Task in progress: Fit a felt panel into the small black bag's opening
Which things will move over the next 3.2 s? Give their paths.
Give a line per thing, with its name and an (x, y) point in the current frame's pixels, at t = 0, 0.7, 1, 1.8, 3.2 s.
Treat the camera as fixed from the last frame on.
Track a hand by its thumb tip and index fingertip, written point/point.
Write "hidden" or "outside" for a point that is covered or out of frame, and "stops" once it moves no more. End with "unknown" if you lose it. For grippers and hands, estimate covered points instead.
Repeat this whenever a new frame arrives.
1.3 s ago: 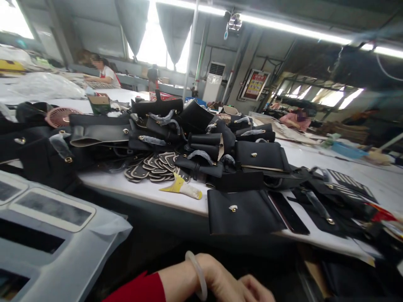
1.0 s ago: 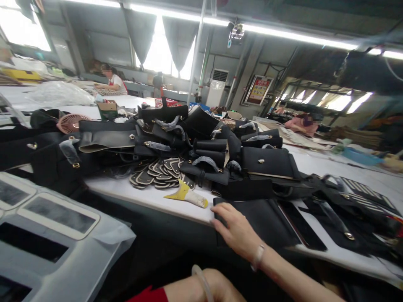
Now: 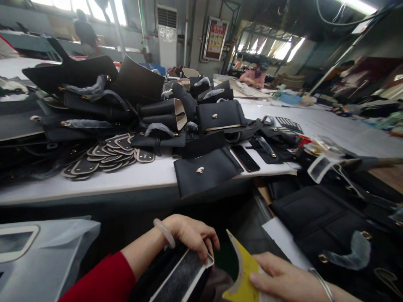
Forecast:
yellow forked plastic tool: (249, 277) (225, 266) (224, 264) (218, 263) (207, 258)
small black bag with felt panel: (183, 277) (187, 268) (187, 267) (188, 266) (184, 265)
left hand: (206, 280)/(219, 257) (207, 273)/(219, 236) (207, 271)/(219, 235) (204, 267)/(218, 234) (199, 274)/(224, 234)
right hand: (247, 283)/(249, 291) (223, 262)/(236, 277) (222, 261)/(235, 276) (215, 265)/(228, 282) (205, 259)/(208, 288)

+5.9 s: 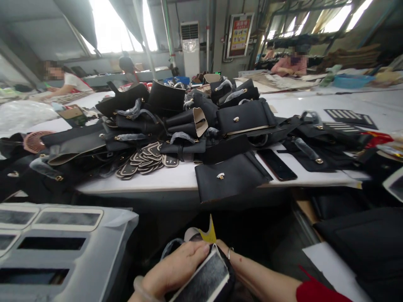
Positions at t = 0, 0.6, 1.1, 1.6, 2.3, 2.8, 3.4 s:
yellow forked plastic tool: hidden (234, 241) (223, 231) (224, 236) (227, 249) (232, 262) (239, 246)
small black bag with felt panel: (201, 279) (202, 275) (202, 270) (200, 274) (200, 284) (188, 299) (189, 291)
left hand: (212, 244)/(218, 265) (208, 247)/(205, 225) (207, 245)/(214, 239) (207, 246)/(212, 247) (210, 249)/(216, 246) (206, 239)/(215, 255) (208, 252)/(218, 245)

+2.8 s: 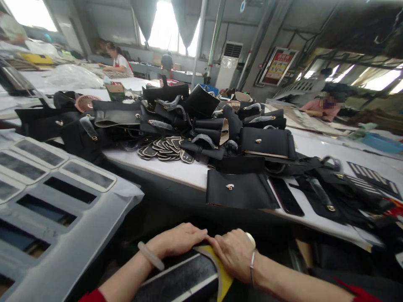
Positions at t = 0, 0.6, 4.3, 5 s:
yellow forked plastic tool: (225, 265) (236, 254) (135, 232) (129, 255)
small black bag with felt panel: (181, 279) (182, 273) (133, 292) (136, 291)
left hand: (209, 233)/(212, 252) (208, 246)/(215, 245) outside/(128, 285) outside/(104, 280)
right hand: (211, 239)/(221, 253) (231, 234)/(231, 266) (123, 219)/(136, 240) (95, 267)/(126, 256)

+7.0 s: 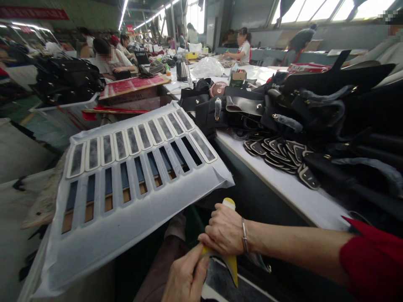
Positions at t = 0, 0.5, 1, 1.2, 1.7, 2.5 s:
yellow forked plastic tool: (225, 245) (233, 265) (238, 269) (243, 244) (219, 228) (222, 235)
small black bag with felt panel: (230, 282) (230, 297) (231, 293) (238, 283) (236, 281) (239, 288)
left hand: (207, 259)/(212, 246) (209, 254)/(221, 262) (205, 258)/(220, 261) (209, 259)/(221, 254) (214, 256)/(225, 253) (209, 260)/(219, 252)
right hand: (199, 237)/(217, 240) (208, 243)/(222, 253) (216, 243)/(233, 259) (225, 215)/(240, 241) (209, 250)/(206, 235) (213, 249)/(207, 242)

